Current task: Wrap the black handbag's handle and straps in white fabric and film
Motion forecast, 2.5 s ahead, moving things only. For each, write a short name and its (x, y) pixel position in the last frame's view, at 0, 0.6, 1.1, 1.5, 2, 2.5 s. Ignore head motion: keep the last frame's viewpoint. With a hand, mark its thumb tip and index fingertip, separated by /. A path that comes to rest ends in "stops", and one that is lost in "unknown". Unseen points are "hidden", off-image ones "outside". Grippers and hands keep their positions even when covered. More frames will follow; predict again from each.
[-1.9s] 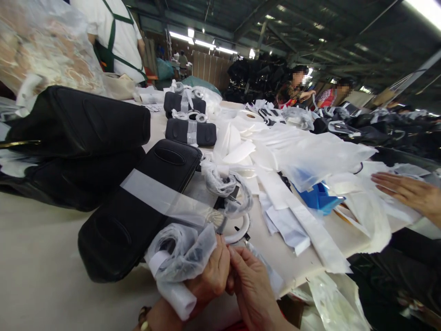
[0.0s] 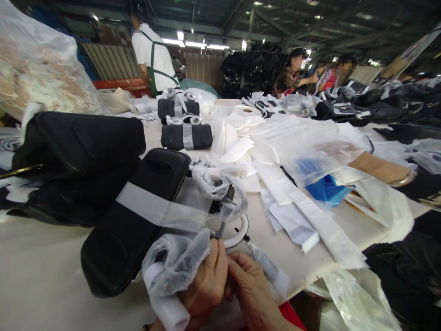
folded black handbag with film band and wrapped straps: (165, 221) (165, 220) (168, 222) (172, 223) (176, 221) (183, 222)
left hand: (217, 260)/(222, 243) (218, 259)/(222, 242) (217, 254)/(222, 241) (215, 252)/(220, 239) (206, 260)/(220, 241) (207, 260)/(220, 240)
right hand: (226, 255)/(222, 270) (223, 256)/(220, 263) (223, 250)/(218, 245) (224, 248)/(220, 252) stops

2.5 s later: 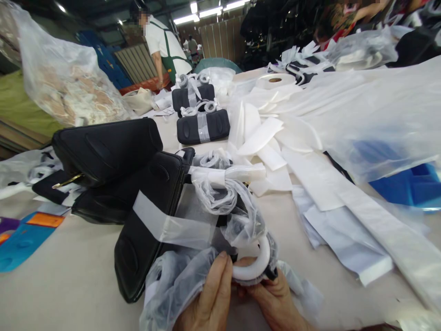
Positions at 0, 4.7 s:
folded black handbag with film band and wrapped straps: (189, 235) (187, 101)
left hand: (214, 288)/(230, 262) (177, 127)/(183, 129)
right hand: (242, 282)/(233, 274) (214, 26)/(214, 35)

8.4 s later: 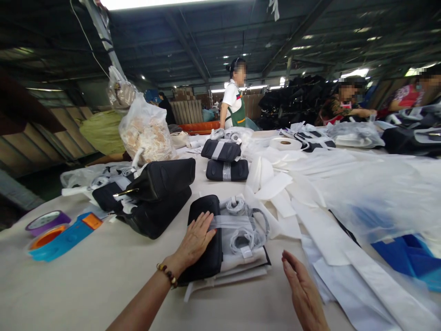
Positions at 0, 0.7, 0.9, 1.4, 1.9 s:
left hand: (213, 231)/(214, 217) (187, 230)/(187, 231) (175, 275)/(175, 271) (192, 299)/(197, 284) (194, 276)/(196, 273)
right hand: (285, 259)/(282, 252) (274, 265)/(274, 256) (253, 291)/(247, 277) (249, 264)/(246, 254) (248, 265)/(242, 255)

